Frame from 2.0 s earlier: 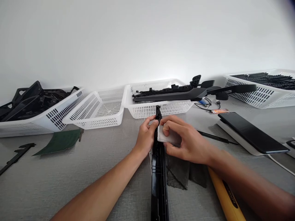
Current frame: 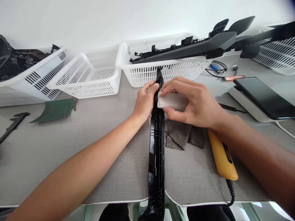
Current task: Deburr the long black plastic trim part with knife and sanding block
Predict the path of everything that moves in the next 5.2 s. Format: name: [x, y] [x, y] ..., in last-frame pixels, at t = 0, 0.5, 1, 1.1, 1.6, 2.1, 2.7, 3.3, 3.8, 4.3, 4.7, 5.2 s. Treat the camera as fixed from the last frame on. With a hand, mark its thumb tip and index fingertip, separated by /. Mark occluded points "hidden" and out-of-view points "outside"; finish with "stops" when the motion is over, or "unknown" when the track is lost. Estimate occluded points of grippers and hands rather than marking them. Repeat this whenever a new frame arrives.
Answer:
long black plastic trim part: [157, 136] [156, 136] [150, 132] [153, 130] [156, 126] [155, 119] [160, 119] [159, 118] stops
white-gray sanding block: [171, 101] [177, 98] [169, 107] [169, 107] [166, 102] [170, 95] [172, 92] [173, 97] [172, 96] [171, 91] [173, 89] [174, 91]
left hand: [159, 83]/[160, 85] [160, 83]/[161, 86] [157, 86]/[156, 88] [155, 84]/[154, 86] [151, 74]/[153, 90] [158, 70]/[161, 87] [159, 79]/[160, 94] [158, 76]/[159, 94] [156, 74]/[159, 90] [156, 74]/[162, 89] [158, 75]/[162, 94] [157, 75]/[159, 92]
right hand: [167, 108]/[163, 100] [170, 105]/[167, 96] [167, 115]/[162, 103] [166, 116]/[162, 103] [159, 111]/[157, 98] [163, 102]/[161, 90] [165, 95]/[166, 85] [167, 103]/[166, 92] [168, 103]/[165, 92] [168, 99]/[161, 88] [170, 96]/[163, 85] [169, 97]/[164, 86]

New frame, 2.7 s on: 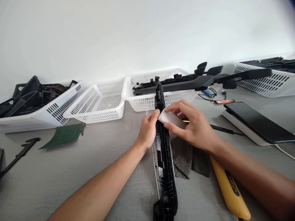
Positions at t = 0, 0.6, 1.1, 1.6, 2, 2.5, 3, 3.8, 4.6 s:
right hand: [166, 123]/[166, 114] [168, 130]/[166, 121] [169, 130]/[166, 121] [169, 126]/[161, 117] [170, 124]/[164, 115] [170, 124]/[164, 116] [167, 126]/[163, 117] [166, 129]/[163, 119] [163, 120]/[165, 112]

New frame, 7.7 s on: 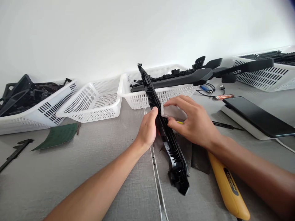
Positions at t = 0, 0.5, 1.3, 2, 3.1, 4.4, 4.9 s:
long black plastic trim part: [163, 126] [163, 128] [161, 126] [167, 134] [161, 125] [166, 130] [166, 130]
white-gray sanding block: [174, 112] [176, 111] [173, 113] [179, 105] [176, 123] [178, 116] [178, 117]
left hand: [158, 104]/[164, 118] [159, 102]/[164, 122] [157, 103]/[161, 120] [167, 106]/[167, 129] [158, 103]/[163, 122] [163, 106]/[177, 121] [162, 105]/[176, 122]
right hand: [172, 118]/[164, 109] [173, 119]/[164, 111] [168, 116]/[166, 108] [174, 111]/[166, 102] [167, 114]/[177, 119] [169, 109]/[178, 114] [169, 108]/[179, 115]

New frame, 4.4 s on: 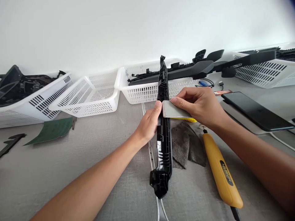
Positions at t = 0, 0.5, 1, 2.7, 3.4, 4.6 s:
long black plastic trim part: [164, 124] [164, 123] [168, 129] [156, 99] [160, 101] [156, 103]
white-gray sanding block: [176, 110] [176, 111] [182, 100] [163, 106] [170, 116] [173, 125]
left hand: [162, 98]/[175, 115] [161, 98]/[174, 116] [166, 101]/[166, 127] [163, 101]/[167, 103] [164, 100]/[169, 110] [152, 97]/[160, 103]
right hand: [167, 102]/[177, 108] [167, 101]/[178, 109] [178, 90]/[184, 101] [162, 111]/[161, 103] [161, 106]/[168, 109] [158, 124]/[172, 126]

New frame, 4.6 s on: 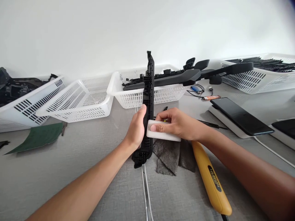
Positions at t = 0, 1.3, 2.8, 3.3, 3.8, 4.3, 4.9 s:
long black plastic trim part: [148, 109] [149, 111] [153, 111] [152, 111] [156, 109] [154, 109] [149, 111]
white-gray sanding block: [164, 131] [160, 128] [164, 120] [162, 128] [165, 120] [164, 125] [159, 111]
left hand: [144, 104]/[153, 109] [144, 105]/[151, 114] [151, 106]/[156, 122] [147, 104]/[152, 119] [154, 106]/[160, 122] [150, 105]/[159, 116] [144, 103]/[159, 109]
right hand: [148, 131]/[163, 132] [147, 125]/[159, 129] [152, 119]/[169, 122] [149, 127]/[168, 128] [152, 120]/[172, 122] [152, 122]/[170, 125] [159, 117]/[154, 109]

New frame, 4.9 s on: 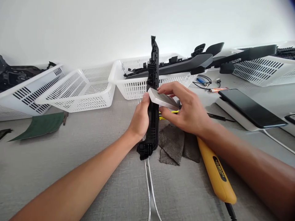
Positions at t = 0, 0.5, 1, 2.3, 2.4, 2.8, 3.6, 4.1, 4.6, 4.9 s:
long black plastic trim part: [153, 100] [150, 98] [151, 100] [137, 94] [136, 93] [142, 94] [144, 92] [143, 92] [148, 93] [151, 93]
white-gray sanding block: [164, 100] [163, 103] [165, 97] [158, 107] [157, 108] [159, 113] [161, 112] [160, 113] [161, 110] [164, 103]
left hand: [148, 90]/[163, 98] [143, 90]/[157, 97] [143, 90]/[157, 93] [128, 89]/[144, 89] [128, 89]/[143, 89] [134, 89]/[147, 90] [137, 89]/[150, 93] [138, 90]/[150, 95] [143, 90]/[154, 99] [147, 92]/[157, 99]
right hand: [164, 107]/[159, 98] [164, 112]/[155, 101] [161, 106]/[158, 95] [159, 115]/[146, 108] [159, 115]/[146, 107] [159, 121]/[144, 108] [166, 120]/[149, 111] [164, 121]/[149, 109] [164, 117]/[150, 105] [164, 111]/[154, 98]

